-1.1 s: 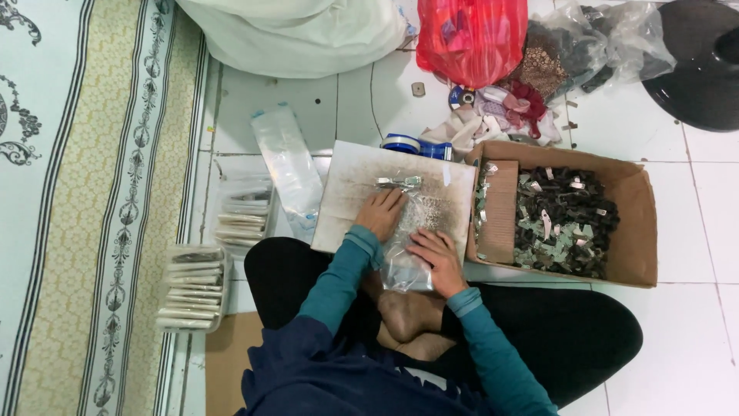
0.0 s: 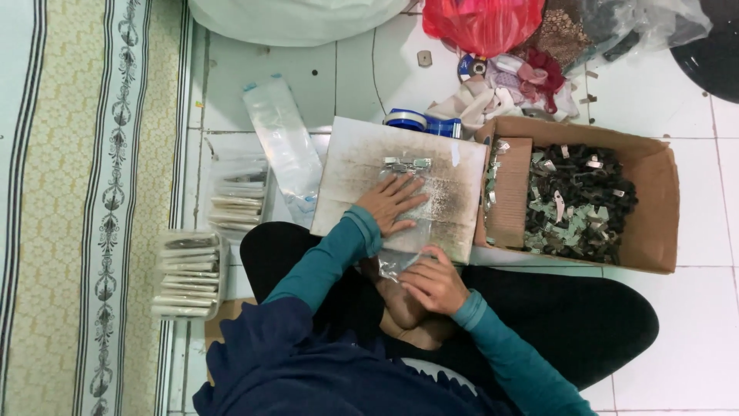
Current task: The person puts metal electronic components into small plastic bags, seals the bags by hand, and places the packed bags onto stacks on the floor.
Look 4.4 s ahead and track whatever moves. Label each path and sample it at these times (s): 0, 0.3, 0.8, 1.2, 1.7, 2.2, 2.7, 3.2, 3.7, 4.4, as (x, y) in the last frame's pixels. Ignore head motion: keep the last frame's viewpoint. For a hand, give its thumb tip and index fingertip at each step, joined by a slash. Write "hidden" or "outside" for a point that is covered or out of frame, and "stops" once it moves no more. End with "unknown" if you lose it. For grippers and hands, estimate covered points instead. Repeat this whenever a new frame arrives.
clear plastic bag with metal components: (404, 217) (404, 220) (405, 221) (406, 220) (405, 220) (407, 219) (409, 210) (401, 197) (402, 189) (403, 188)
left hand: (415, 226)/(429, 196) (414, 227)/(427, 197) (413, 228)/(426, 198) (413, 226)/(427, 196) (411, 226)/(426, 197) (385, 251)/(407, 231) (390, 246)/(399, 230) (383, 209)/(369, 184) (414, 231)/(416, 200) (401, 229)/(407, 207)
right hand: (403, 284)/(398, 275) (394, 294)/(393, 273) (394, 286)/(391, 279) (395, 283)/(380, 268) (406, 293)/(392, 280) (448, 263)/(414, 237) (439, 238)/(426, 228) (425, 209)/(418, 191) (423, 208)/(416, 188) (415, 204)/(410, 193)

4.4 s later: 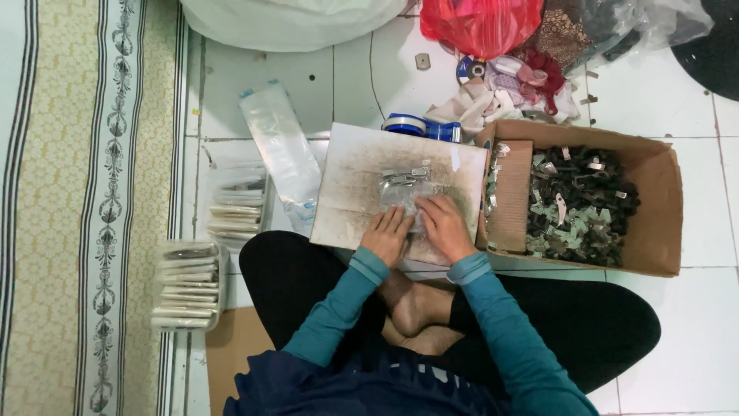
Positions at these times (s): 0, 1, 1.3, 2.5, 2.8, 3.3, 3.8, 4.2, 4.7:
left hand: (406, 235)/(412, 212) (389, 196)/(386, 193) (386, 199)/(388, 183) (401, 207)/(398, 200) (399, 205)/(395, 202) (391, 201)/(385, 201) (386, 204)/(372, 206) (390, 200)/(394, 200) (394, 203)/(393, 200)
right hand: (420, 211)/(414, 199) (421, 195)/(425, 190) (421, 193)/(428, 184) (414, 210)/(416, 199) (420, 203)/(423, 200) (424, 200)/(427, 200) (422, 205)/(435, 203) (427, 204)/(422, 199) (425, 203)/(425, 198)

